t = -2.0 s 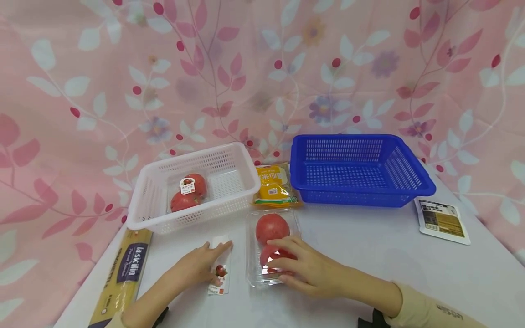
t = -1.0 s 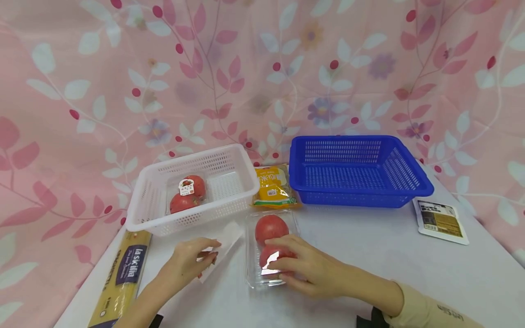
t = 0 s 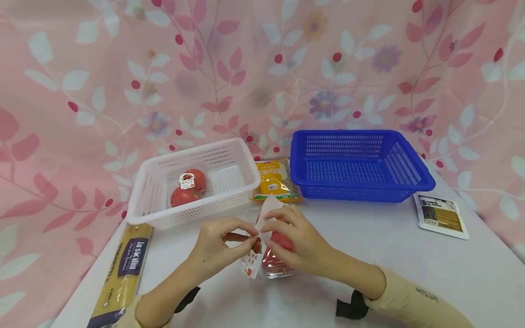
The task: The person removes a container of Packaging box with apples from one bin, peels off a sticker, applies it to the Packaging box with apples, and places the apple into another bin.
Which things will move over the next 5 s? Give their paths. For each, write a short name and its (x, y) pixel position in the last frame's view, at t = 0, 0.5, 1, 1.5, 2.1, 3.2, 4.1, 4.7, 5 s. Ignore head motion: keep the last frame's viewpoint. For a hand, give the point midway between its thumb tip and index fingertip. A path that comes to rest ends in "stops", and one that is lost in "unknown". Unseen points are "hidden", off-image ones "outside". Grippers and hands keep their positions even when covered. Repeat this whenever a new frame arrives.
red and white printed sticker: (253, 256) (263, 254) (258, 248) (250, 236) (246, 239) (269, 235) (276, 230) stops
white sticker backing strip: (262, 232) (267, 232) (258, 227) (237, 215) (226, 219) (229, 237) (218, 242) stops
left hand: (253, 240) (259, 240) (259, 240) (241, 238) (229, 234) (225, 245) (269, 243) (272, 248) (272, 253)
right hand: (263, 240) (263, 238) (262, 239) (263, 243) (257, 250) (269, 226) (270, 218) stops

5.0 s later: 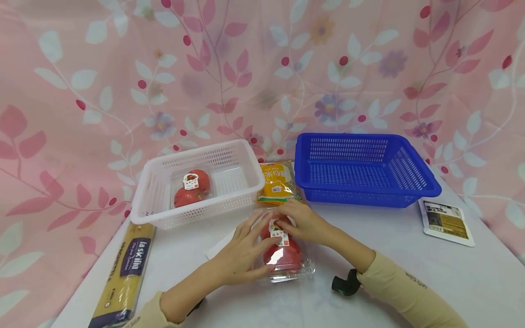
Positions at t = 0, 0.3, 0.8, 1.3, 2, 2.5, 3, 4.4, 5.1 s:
clear plastic box of red fruit: (282, 244) (281, 243) (280, 244) (281, 243) (284, 247) (283, 244) (282, 243) (257, 221) (231, 181)
red and white printed sticker: (279, 233) (278, 234) (277, 230) (276, 235) (280, 232) (281, 232) (281, 232) (258, 207) (231, 167)
left hand: (276, 255) (274, 258) (273, 262) (274, 264) (276, 252) (283, 253) (286, 250) (264, 231) (235, 185)
right hand: (273, 223) (273, 224) (271, 233) (272, 233) (283, 233) (284, 238) (283, 238) (258, 217) (228, 172)

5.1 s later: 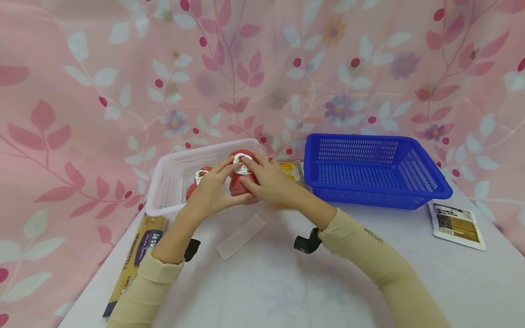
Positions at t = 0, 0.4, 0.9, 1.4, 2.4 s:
clear plastic box of red fruit: (244, 175) (239, 166) (237, 166) (239, 174) (238, 179)
red and white printed sticker: (242, 164) (237, 154) (234, 153) (237, 162) (237, 169)
left hand: (245, 181) (238, 167) (235, 164) (238, 172) (237, 178)
right hand: (239, 169) (232, 156) (231, 155) (233, 164) (233, 171)

